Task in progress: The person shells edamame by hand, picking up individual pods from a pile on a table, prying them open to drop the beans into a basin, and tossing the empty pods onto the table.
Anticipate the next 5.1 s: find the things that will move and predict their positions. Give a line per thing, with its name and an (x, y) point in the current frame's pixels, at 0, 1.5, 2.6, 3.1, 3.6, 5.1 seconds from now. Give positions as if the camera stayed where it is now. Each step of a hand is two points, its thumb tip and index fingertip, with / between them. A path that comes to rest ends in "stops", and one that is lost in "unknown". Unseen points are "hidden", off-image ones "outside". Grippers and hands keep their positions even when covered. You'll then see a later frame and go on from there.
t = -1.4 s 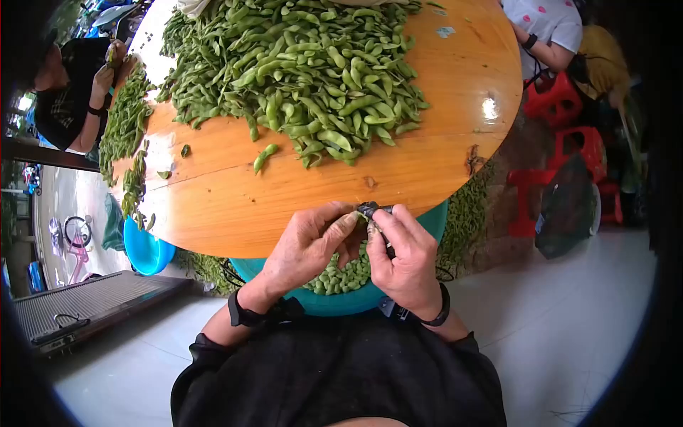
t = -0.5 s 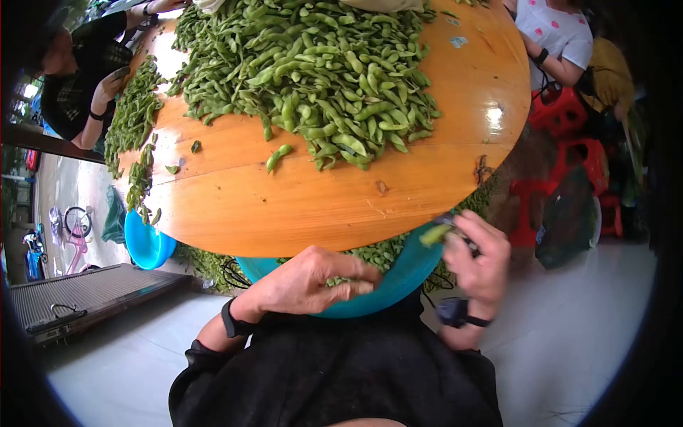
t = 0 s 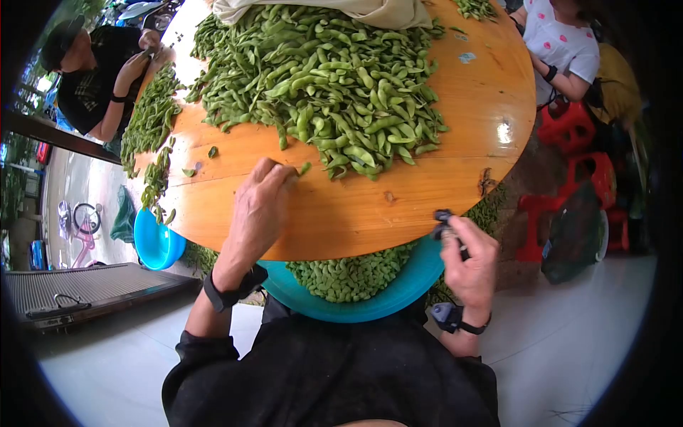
green edamame pod: (299, 172) (374, 227) (386, 252) (384, 266) hidden (369, 238)
left hand: (284, 180)/(286, 166) (367, 237)/(369, 223) (382, 259)/(378, 259) (382, 267)/(379, 270) (359, 286)/(353, 283) (354, 221)/(365, 231)
right hand: (449, 234)/(446, 219) (382, 244)/(381, 229) (401, 264)/(395, 243) (397, 273)/(390, 261) (406, 263)/(402, 250) (369, 237)/(373, 215)

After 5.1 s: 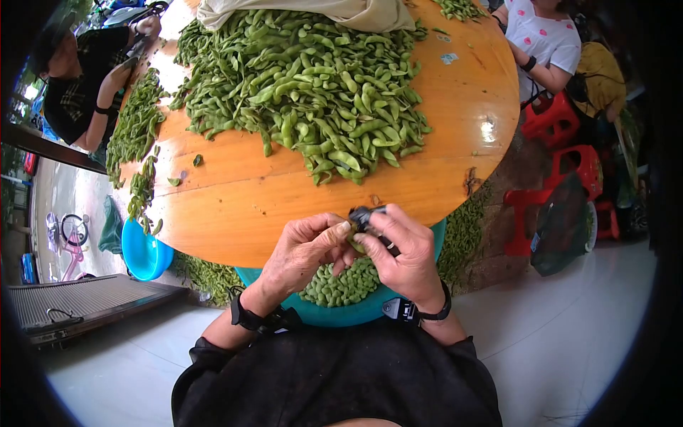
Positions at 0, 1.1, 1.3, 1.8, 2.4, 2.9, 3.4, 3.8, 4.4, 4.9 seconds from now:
green edamame pod: (357, 242) (351, 226) (346, 237) (391, 217) hidden hidden hidden hidden hidden hidden
green edamame pod: hidden hidden hidden hidden (316, 173) (299, 192) (344, 234) (355, 237) hidden hidden
green edamame pod: hidden hidden hidden hidden hidden (318, 181) (318, 181) (318, 181) (317, 181) (233, 174)
left hand: (341, 226)/(353, 235) (342, 209)/(347, 221) (345, 220)/(349, 230) (340, 218)/(364, 236) (316, 173)/(315, 157) (293, 204)/(292, 178) (339, 225)/(342, 214) (352, 243)/(353, 230) (317, 187)/(314, 175) (236, 175)/(232, 176)
right hand: (357, 241)/(360, 219) (364, 232)/(365, 202) (363, 241)/(357, 216) (396, 220)/(406, 189) (494, 217)/(502, 203) (399, 237)/(394, 219) (354, 226)/(358, 199) (363, 226)/(366, 200) (394, 212)/(390, 196) (394, 214)/(391, 198)

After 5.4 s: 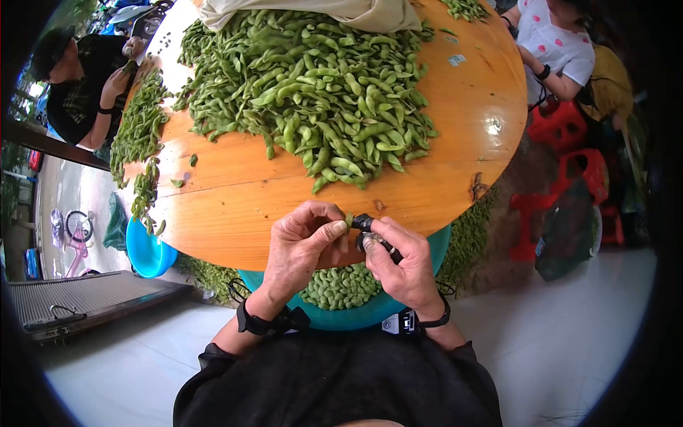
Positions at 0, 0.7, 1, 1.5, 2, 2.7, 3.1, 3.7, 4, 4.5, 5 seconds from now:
green edamame pod: (348, 221) (354, 236) (355, 238) (355, 241) (355, 244) (458, 267) hidden hidden hidden hidden hidden
green edamame pod: (319, 184) (319, 184) (319, 184) (319, 184) (319, 184) (319, 184) (321, 191) (358, 232) (362, 232) (361, 232) (359, 239)
left hand: (341, 224)/(339, 220) (346, 236)/(338, 213) (349, 238)/(347, 217) (352, 250)/(348, 220) (350, 247)/(363, 232) (334, 224)/(337, 202) (317, 196)/(318, 183) (348, 237)/(344, 240) (347, 234)/(342, 238) (346, 235)/(340, 234) (345, 226)/(347, 240)
right hand: (365, 245)/(360, 226) (363, 245)/(354, 231) (366, 247)/(364, 231) (368, 249)/(365, 233) (369, 252)/(368, 236) (481, 269)/(478, 252) (443, 244)/(439, 230) (369, 241)/(362, 225) (371, 242)/(362, 227) (370, 246)/(361, 228) (379, 241)/(364, 230)

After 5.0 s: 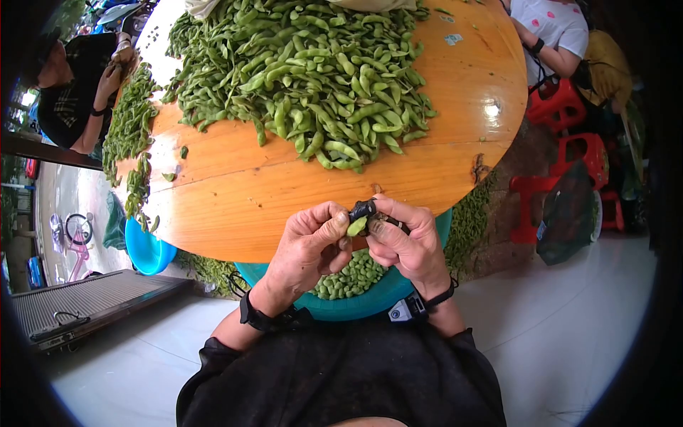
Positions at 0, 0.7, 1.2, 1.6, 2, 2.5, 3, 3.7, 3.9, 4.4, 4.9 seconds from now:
green edamame pod: (356, 226) (358, 224) (359, 212) (352, 223) (357, 232) hidden hidden hidden hidden hidden hidden
green edamame pod: hidden hidden hidden hidden hidden hidden (322, 171) (355, 204) (356, 220) (357, 213) (340, 204)
left hand: (341, 213)/(344, 228) (349, 217)/(353, 226) (344, 217)/(349, 216) (352, 237)/(351, 234) (341, 242)/(353, 244) (302, 168)/(316, 151) (322, 188)/(316, 175) (336, 214)/(334, 207) (339, 219)/(337, 213) (352, 227)/(348, 205) (339, 206)/(358, 191)
right hand: (379, 228)/(362, 216) (370, 229)/(365, 212) (359, 229)/(365, 200) (363, 235)/(360, 208) (374, 238)/(366, 214) (494, 236)/(495, 224) (392, 226)/(384, 208) (366, 218)/(349, 201) (374, 223)/(352, 209) (370, 229)/(367, 210) (355, 223)/(351, 202)

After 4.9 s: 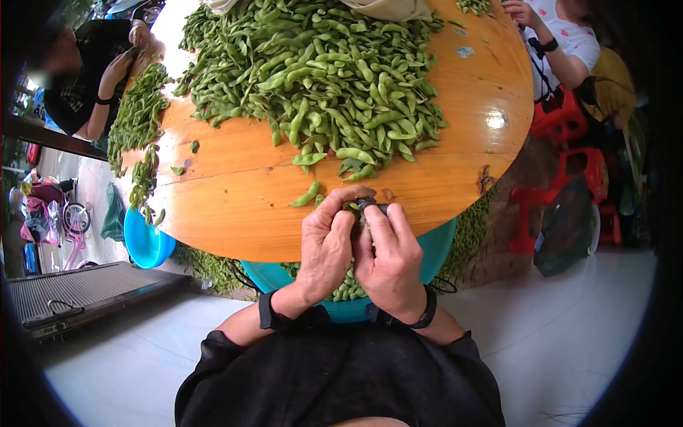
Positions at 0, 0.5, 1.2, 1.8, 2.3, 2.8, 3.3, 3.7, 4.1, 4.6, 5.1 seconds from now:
green edamame pod: (306, 195) (306, 195) (311, 192) (365, 212) (368, 223) (370, 226) (369, 226) (356, 219) (368, 225) (367, 233) (367, 230)
left hand: (354, 209)/(371, 196) (357, 213)/(368, 205) (299, 201)/(298, 192) (349, 224)/(345, 217) (354, 222)/(351, 206) (377, 239)/(370, 223) (363, 235)/(368, 218) (356, 226)/(362, 209) (361, 230)/(359, 234) (360, 219)/(364, 234) (372, 248)/(361, 224)
right hand: (368, 226)/(367, 206) (377, 216)/(378, 198) (493, 238)/(493, 223) (372, 227)/(355, 212) (381, 230)/(366, 218) (384, 244)/(382, 224) (387, 238)/(382, 226) (391, 230)/(386, 213) (383, 239)/(379, 219) (382, 237)/(373, 221) (380, 239)/(378, 221)

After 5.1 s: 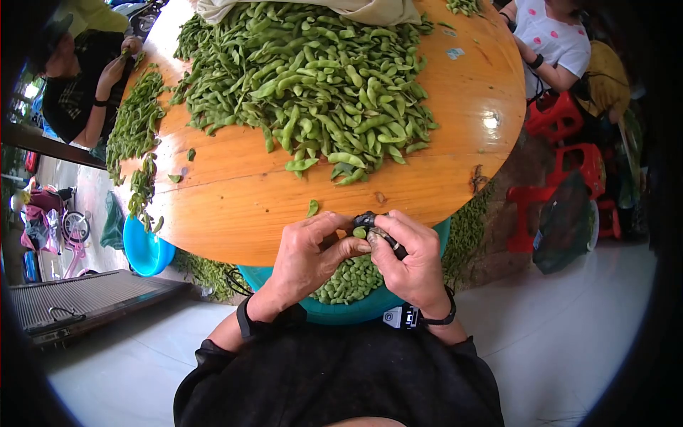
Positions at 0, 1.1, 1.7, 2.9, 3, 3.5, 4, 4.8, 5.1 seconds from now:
green edamame pod: (360, 233) (346, 230) (367, 227) hidden hidden hidden hidden hidden hidden
green edamame pod: (302, 164) (302, 164) (302, 164) (289, 162) (299, 170) (358, 218) (365, 226) (370, 232) (376, 229)
left hand: (364, 250)/(353, 226) (337, 221)/(355, 223) (358, 241)/(377, 233) (281, 173)/(286, 154) (285, 175)/(291, 161) (355, 238)/(349, 225) (358, 244)/(351, 232) (365, 244)/(345, 239) (379, 239)/(366, 225)
right hand: (372, 241)/(370, 223) (361, 244)/(357, 230) (385, 232)/(383, 219) (450, 228)/(449, 215) (433, 231)/(431, 219) (380, 232)/(370, 213) (378, 241)/(365, 229) (376, 249)/(368, 233) (383, 241)/(378, 230)

